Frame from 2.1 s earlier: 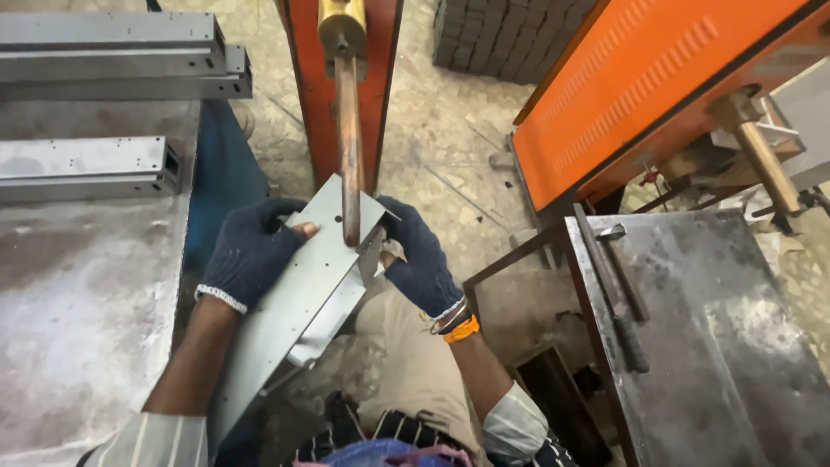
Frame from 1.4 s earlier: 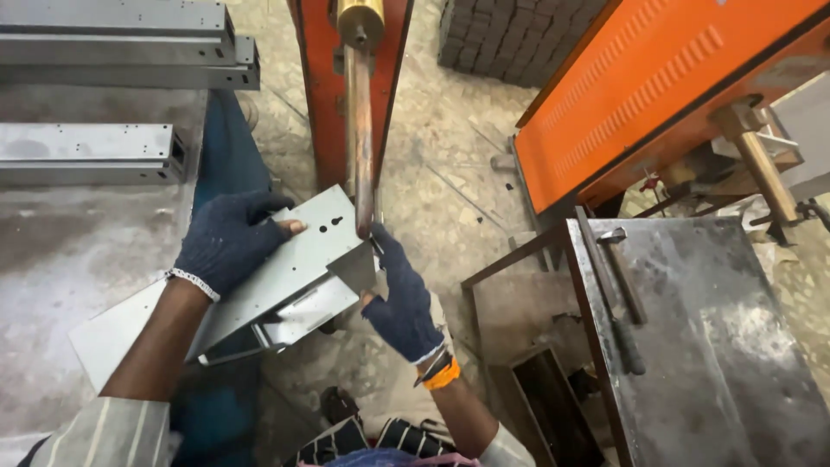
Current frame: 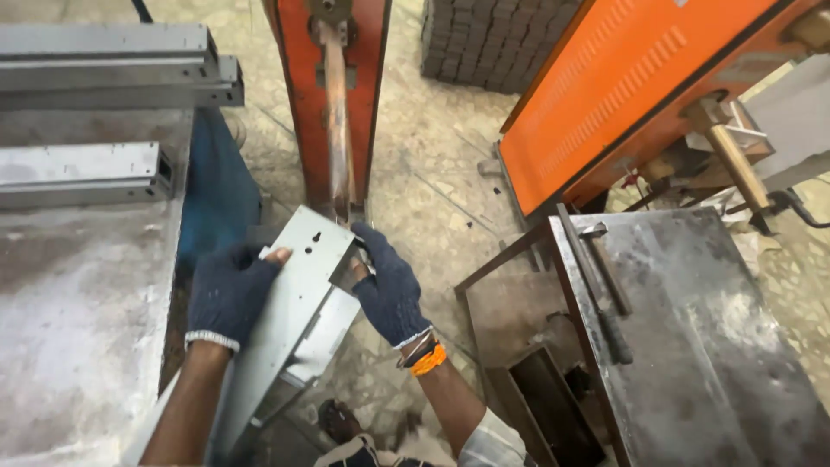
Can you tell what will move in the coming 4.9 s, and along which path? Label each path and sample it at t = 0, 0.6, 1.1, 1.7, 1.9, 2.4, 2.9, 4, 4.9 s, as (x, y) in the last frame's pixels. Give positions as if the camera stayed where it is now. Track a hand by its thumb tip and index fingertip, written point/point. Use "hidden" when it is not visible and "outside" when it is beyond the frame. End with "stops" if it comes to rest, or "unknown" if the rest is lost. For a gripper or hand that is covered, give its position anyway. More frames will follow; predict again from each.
grey sheet-metal frame: (272, 331) (273, 341) (278, 350) (372, 367) (398, 360) (477, 336) (485, 318) (498, 304) (480, 318)
hammer: (607, 266) (607, 266) (607, 266) (607, 266) (607, 266) (607, 266) (603, 253) (583, 289) (554, 317)
small flat metal strip: hidden hidden (371, 273) (495, 287) (521, 290) (570, 295) hidden (619, 295) (619, 295)
left hand: (283, 254)/(269, 256) (280, 255)/(269, 255) (287, 264)/(277, 264) (378, 304)/(357, 304) (405, 299)/(387, 296) (493, 282)/(474, 282) (492, 264)/(476, 264) (495, 234)/(487, 221) (479, 237)/(474, 228)
right hand: (359, 264)/(358, 226) (357, 241)/(354, 235) (376, 268)/(375, 257) (439, 331)/(437, 317) (480, 331)/(485, 322) (576, 307)/(567, 314) (601, 286)/(612, 282) (585, 255)/(557, 265) (557, 280)/(529, 297)

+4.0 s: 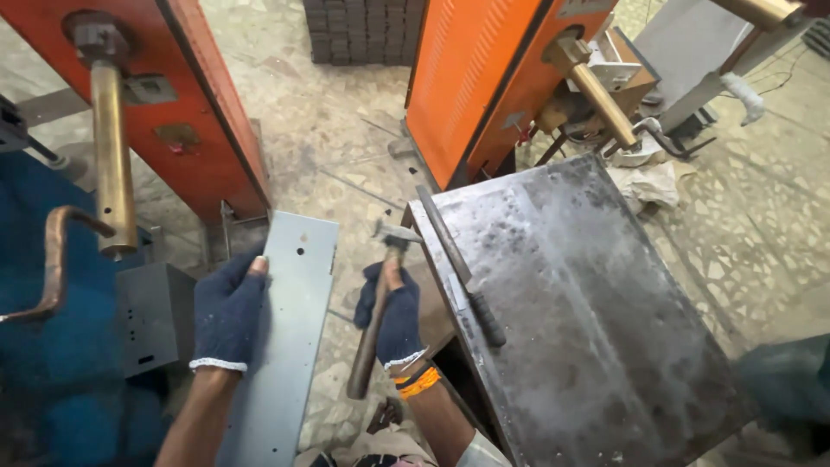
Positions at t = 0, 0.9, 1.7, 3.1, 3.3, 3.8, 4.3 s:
grey sheet-metal frame: (283, 344) (268, 364) (287, 365) (216, 351) (288, 344) (376, 372) (581, 316)
hammer: (380, 305) (348, 345) (341, 341) (455, 253) stops
left hand: (263, 263)/(262, 247) (251, 269)/(253, 257) (251, 284)/(250, 273) (277, 284)/(277, 281) (273, 243)/(290, 225) (296, 238)/(314, 191) (409, 268)/(408, 273)
right hand: (385, 263)/(362, 279) (368, 294)/(339, 320) (345, 306)/(336, 309) (370, 336)/(378, 324) (362, 367)/(390, 362) (396, 364)/(423, 381) (564, 228)/(600, 242)

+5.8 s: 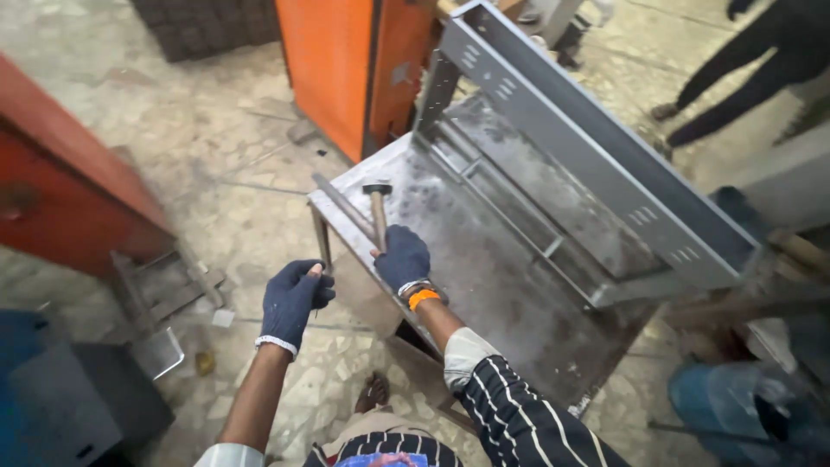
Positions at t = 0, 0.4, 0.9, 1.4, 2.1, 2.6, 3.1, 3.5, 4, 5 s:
hammer: (380, 218) (401, 211) (410, 227) stops
small flat metal strip: hidden hidden hidden (306, 264) (89, 448) hidden hidden hidden (168, 457) outside
left hand: (317, 268)/(323, 267) (294, 291)/(301, 289) (291, 289)/(298, 289) (249, 308)/(256, 295) outside/(28, 447) outside outside outside outside outside
right hand: (374, 254)/(389, 239) (412, 251)/(414, 245) (392, 279)/(402, 277) (311, 278)/(305, 273) (110, 447)/(106, 449) outside outside outside (188, 394)/(162, 405) outside

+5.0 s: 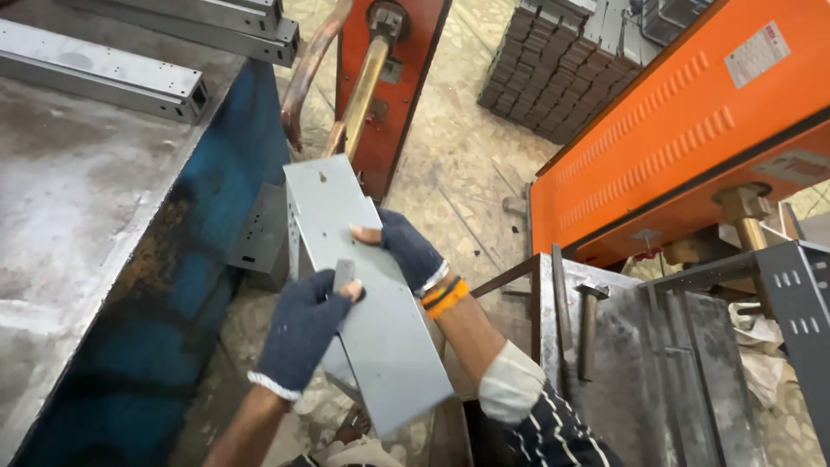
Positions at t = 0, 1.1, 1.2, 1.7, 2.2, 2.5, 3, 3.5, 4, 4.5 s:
grey sheet-metal frame: (361, 296) (329, 244) (313, 230) (318, 232) (324, 233) (331, 233) (333, 244) (333, 242) stops
small flat metal strip: (344, 276) (276, 179) (273, 160) (287, 155) (300, 149) hidden hidden hidden hidden hidden
left hand: (357, 288)/(355, 301) (277, 191)/(281, 194) (273, 170)/(277, 169) (297, 152)/(309, 139) (321, 155)/(327, 145) (320, 155)/(330, 142) (316, 160)/(323, 144) (320, 169)/(326, 144) (320, 168)/(327, 148) (324, 169)/(331, 148)
right hand: (356, 231)/(341, 226) (319, 238)/(373, 165) (318, 243)/(372, 168) (317, 242)/(367, 170) (312, 240)/(366, 168) (313, 239)/(366, 168) (309, 235)/(366, 171) (307, 237)/(368, 175) (311, 236)/(364, 173) (314, 234)/(367, 174)

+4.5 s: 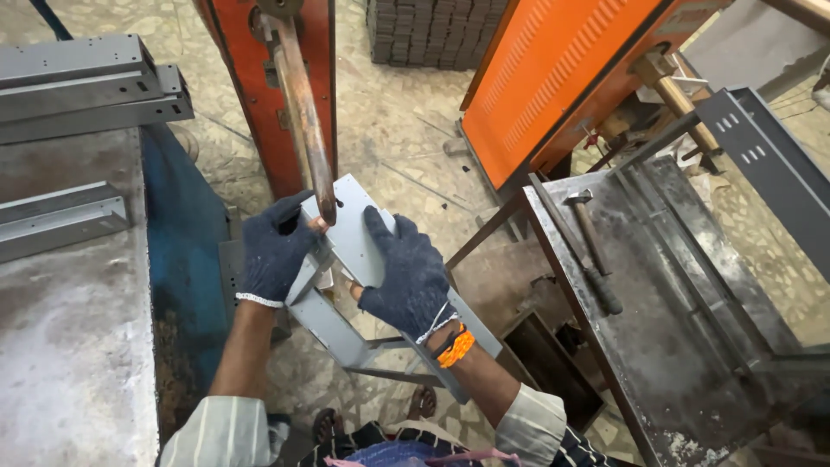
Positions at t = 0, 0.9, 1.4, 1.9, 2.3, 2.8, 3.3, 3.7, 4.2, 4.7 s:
grey sheet-metal frame: (373, 285) (379, 270) (397, 276) (392, 282) (393, 282) (395, 281) (399, 283) (392, 287) (395, 286) (394, 281)
left hand: (323, 222)/(315, 198) (323, 214)/(313, 188) (334, 256)/(313, 197) (346, 244)/(298, 209) (347, 237)/(299, 206) (350, 242)/(303, 213) (350, 246)/(305, 215) (350, 246)/(304, 215) (344, 243)/(299, 219) (339, 238)/(298, 227)

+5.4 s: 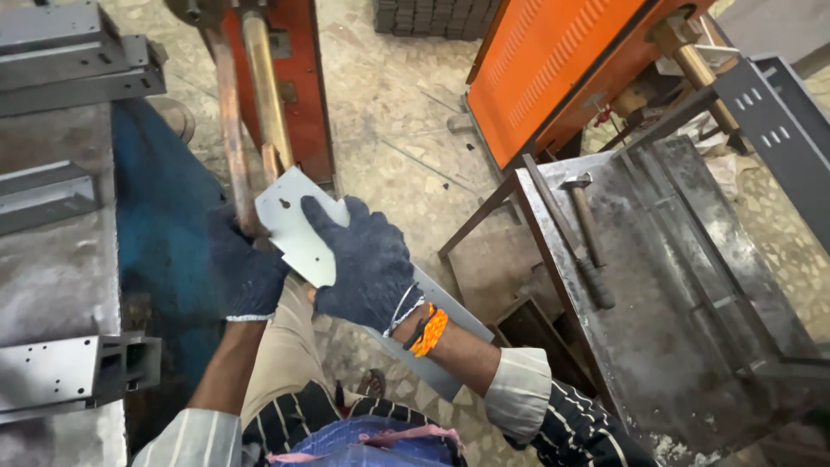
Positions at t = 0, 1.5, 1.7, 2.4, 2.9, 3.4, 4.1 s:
left hand: (277, 238)/(250, 218) (261, 226)/(265, 196) (263, 226)/(269, 200) (259, 218)/(263, 193) (254, 218)/(258, 199) (256, 221)/(258, 201) (251, 216)/(258, 210)

